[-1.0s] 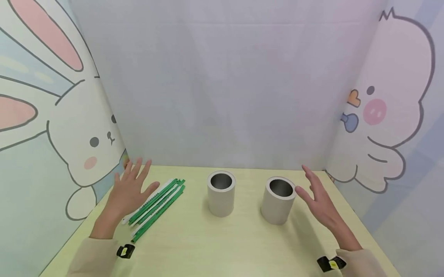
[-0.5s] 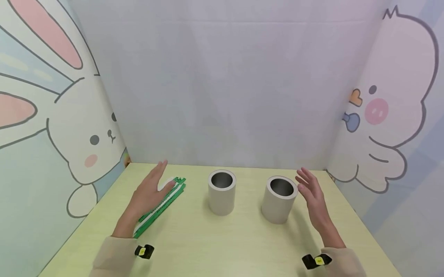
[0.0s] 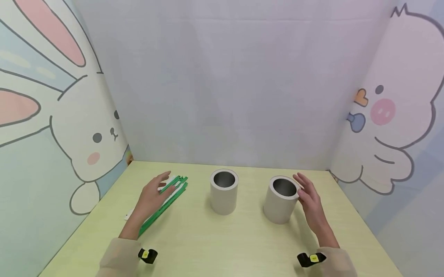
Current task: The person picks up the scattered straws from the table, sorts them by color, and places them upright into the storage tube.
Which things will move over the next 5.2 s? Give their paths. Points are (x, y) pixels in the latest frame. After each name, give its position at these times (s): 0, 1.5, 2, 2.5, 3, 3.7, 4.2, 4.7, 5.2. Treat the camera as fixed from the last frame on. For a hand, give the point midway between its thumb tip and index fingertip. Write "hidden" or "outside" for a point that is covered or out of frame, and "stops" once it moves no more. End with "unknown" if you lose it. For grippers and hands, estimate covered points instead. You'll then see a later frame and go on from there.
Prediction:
green wrapped straw: (162, 212) (162, 212) (165, 209) (179, 194) (206, 169) (242, 158) (266, 156) (271, 171) (277, 176)
left hand: (170, 182) (166, 206) (166, 207) (180, 186) (203, 162) (239, 152) (264, 152) (270, 168) (226, 161)

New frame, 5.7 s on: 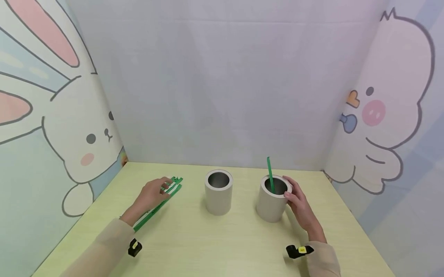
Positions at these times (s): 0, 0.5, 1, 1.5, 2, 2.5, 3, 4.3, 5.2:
green wrapped straw: (157, 210) (157, 210) (160, 208) (166, 198) (185, 177) (218, 155) (250, 150) (268, 176) (268, 176)
left hand: (169, 191) (161, 203) (162, 203) (168, 190) (184, 171) (216, 151) (249, 145) (254, 164) (166, 185)

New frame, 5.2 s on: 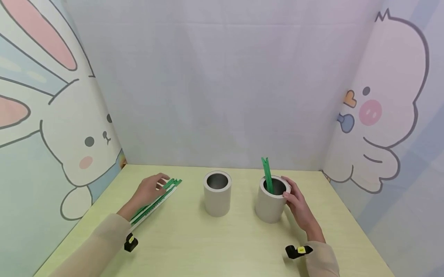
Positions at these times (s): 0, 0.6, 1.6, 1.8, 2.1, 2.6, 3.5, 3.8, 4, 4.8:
green wrapped straw: (154, 204) (156, 203) (162, 194) (164, 186) (173, 176) (206, 160) (262, 158) (262, 166) (263, 170) (266, 177)
left hand: (165, 187) (160, 199) (161, 190) (162, 182) (170, 172) (204, 159) (262, 159) (262, 167) (262, 169) (199, 161)

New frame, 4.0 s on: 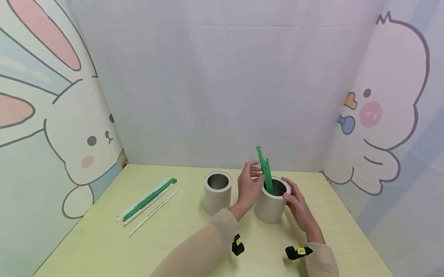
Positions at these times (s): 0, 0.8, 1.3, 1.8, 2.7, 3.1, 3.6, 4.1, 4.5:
green wrapped straw: (149, 199) (149, 199) (149, 199) (149, 199) (150, 197) (151, 196) (154, 183) (176, 168) (206, 164)
left hand: (262, 169) (200, 161) (159, 182) (150, 195) (147, 194) (149, 194) (154, 179) (173, 164) (204, 163)

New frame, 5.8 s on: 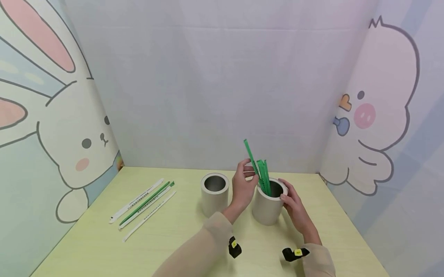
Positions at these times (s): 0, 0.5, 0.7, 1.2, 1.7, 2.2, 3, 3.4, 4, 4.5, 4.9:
green wrapped straw: (255, 165) (259, 180) stops
green wrapped straw: (145, 203) (145, 203) (145, 203) (145, 203) (145, 203) (146, 202) (148, 199) (156, 185) (184, 172) (225, 161) (249, 159)
left hand: (256, 168) (247, 169) (224, 166) (169, 173) (152, 190) (148, 197) (148, 194) (156, 180) (184, 166) (224, 156) (248, 154)

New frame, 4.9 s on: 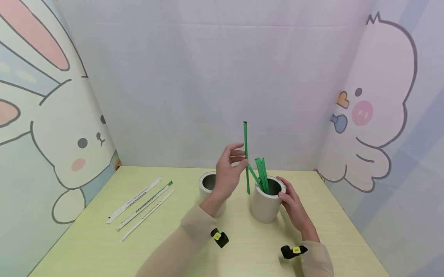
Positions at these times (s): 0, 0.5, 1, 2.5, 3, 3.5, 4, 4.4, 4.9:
green wrapped straw: (247, 158) (255, 157) (253, 157) (262, 177) stops
left hand: (246, 153) (254, 152) (252, 151) (215, 159) (163, 180) (150, 193) (150, 197) stops

